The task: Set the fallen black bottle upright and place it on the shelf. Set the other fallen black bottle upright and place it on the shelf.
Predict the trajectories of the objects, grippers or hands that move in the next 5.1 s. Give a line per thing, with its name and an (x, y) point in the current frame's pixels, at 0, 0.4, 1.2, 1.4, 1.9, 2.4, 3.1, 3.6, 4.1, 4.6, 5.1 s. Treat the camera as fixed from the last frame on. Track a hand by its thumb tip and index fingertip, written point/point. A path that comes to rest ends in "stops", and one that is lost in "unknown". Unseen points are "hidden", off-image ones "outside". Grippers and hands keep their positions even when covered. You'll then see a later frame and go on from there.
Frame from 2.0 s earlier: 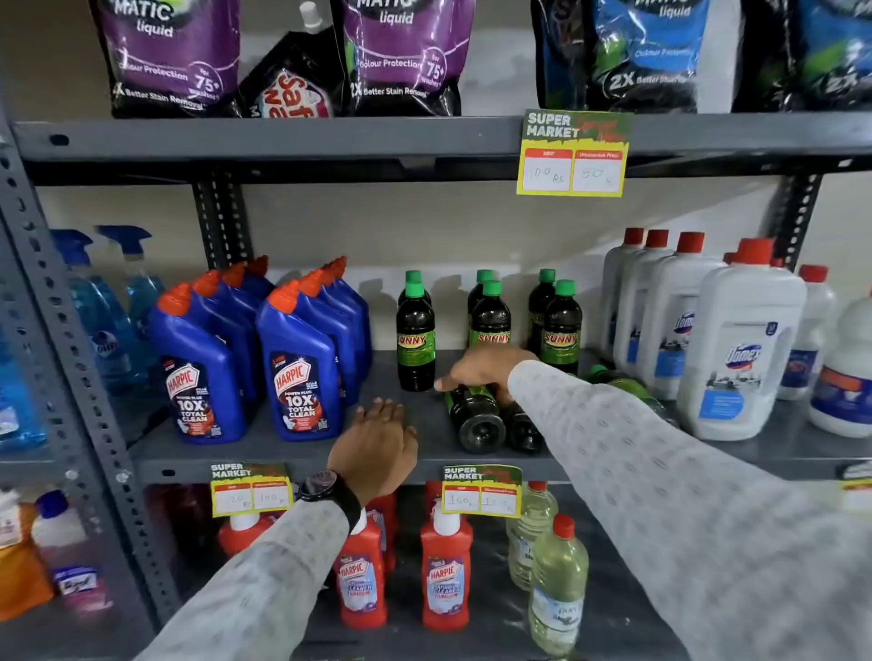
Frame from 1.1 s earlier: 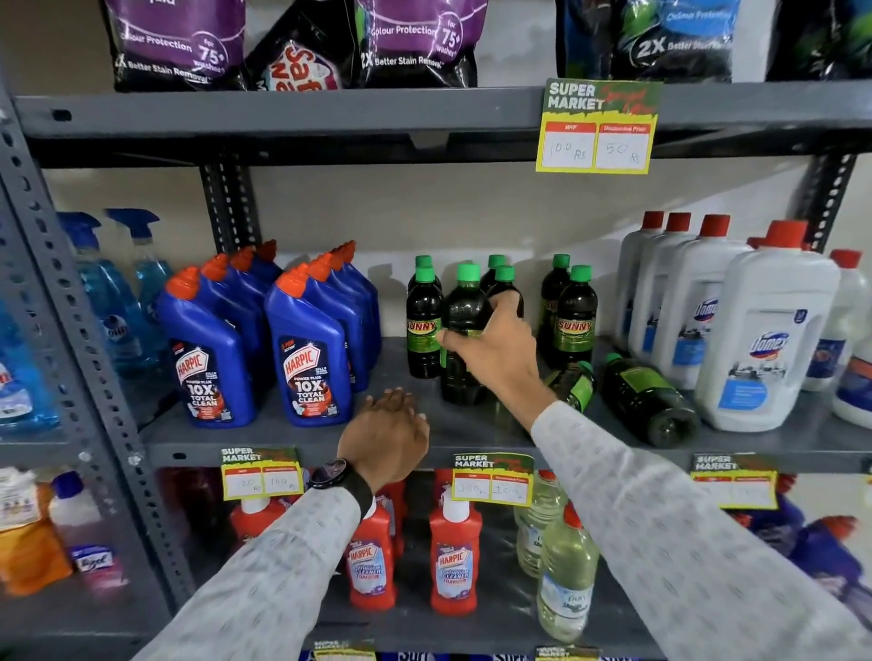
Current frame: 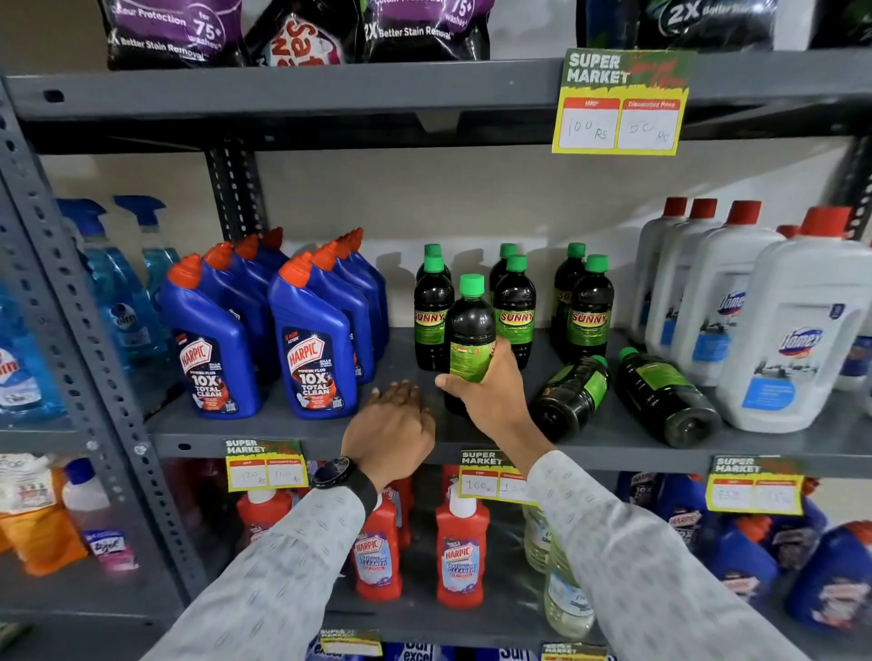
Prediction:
black bottle with green cap: (571, 397) (571, 397) (571, 397) (571, 397) (571, 397) (585, 404) (566, 338) (555, 352) (547, 352) stops
right hand: (436, 382)/(474, 343) (451, 377)/(473, 337) (451, 383)/(479, 333) (442, 383)/(479, 333) (467, 361)/(509, 303) (549, 367)/(575, 387) (533, 356)/(577, 322) (537, 372)/(562, 332) (521, 385)/(546, 344) (532, 386)/(555, 339) (532, 386)/(554, 345)

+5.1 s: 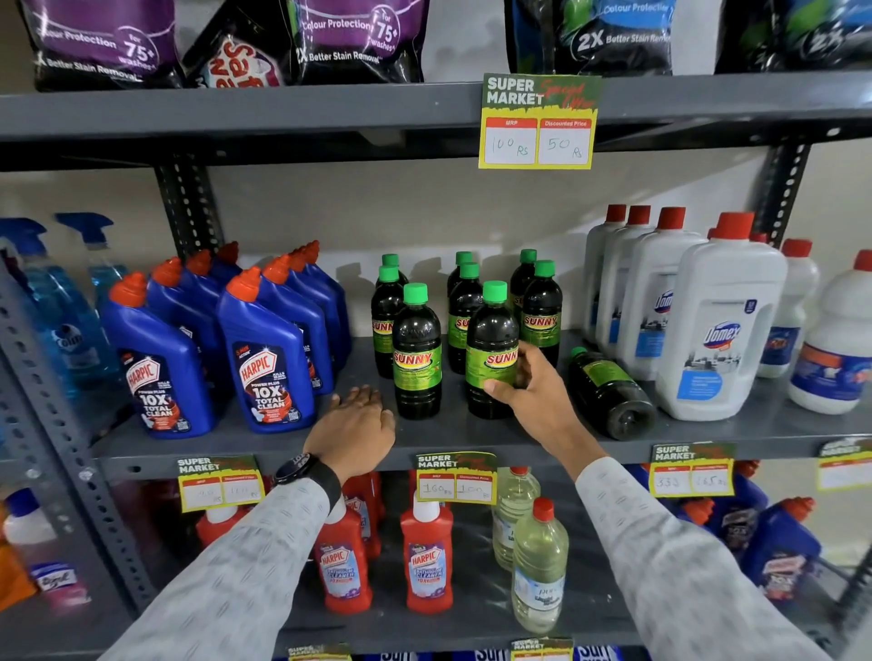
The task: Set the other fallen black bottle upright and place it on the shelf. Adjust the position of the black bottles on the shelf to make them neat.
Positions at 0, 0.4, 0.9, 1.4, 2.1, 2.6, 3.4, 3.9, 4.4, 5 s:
black bottle with green cap: (417, 354) (417, 354) (417, 354) (417, 354) (417, 354) (417, 354) (417, 354) (416, 354) (398, 359) (389, 362)
black bottle with green cap: (492, 353) (490, 353) (490, 353) (490, 353) (490, 353) (490, 353) (490, 353) (492, 352) (477, 356) (473, 360)
black bottle with green cap: (609, 393) (609, 393) (609, 390) (579, 344) (558, 354) (561, 355) stops
left hand: (385, 410)/(375, 388) (384, 411)/(374, 391) (383, 407)/(373, 390) (384, 409)/(373, 391) (384, 410)/(374, 390) (384, 411)/(374, 390) (385, 410)/(375, 388) (438, 399)/(397, 349) (415, 407)/(389, 363) (407, 411)/(378, 363)
right hand: (485, 389)/(506, 348) (484, 366)/(514, 342) (577, 382)/(605, 362) (553, 331)/(592, 334) (537, 377)/(570, 343) (541, 378)/(563, 341) (535, 378)/(580, 343) (479, 405)/(523, 360) (467, 399)/(499, 361) (462, 404)/(494, 363)

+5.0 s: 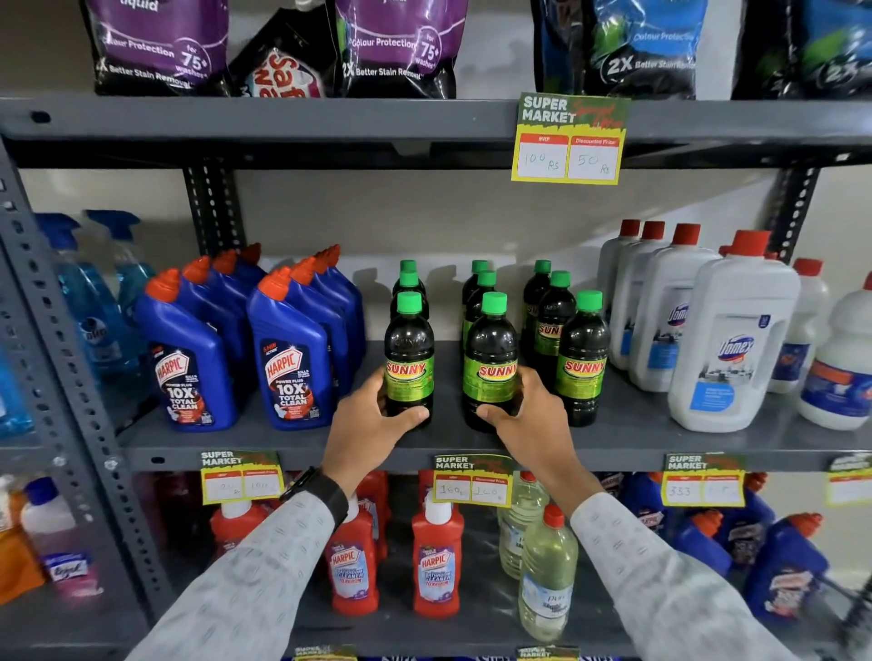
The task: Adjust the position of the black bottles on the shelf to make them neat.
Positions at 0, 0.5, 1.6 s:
left hand: (427, 412)/(398, 365) (415, 410)/(383, 366) (401, 427)/(382, 416)
right hand: (479, 407)/(511, 368) (498, 408)/(530, 364) (561, 404)/(604, 373)

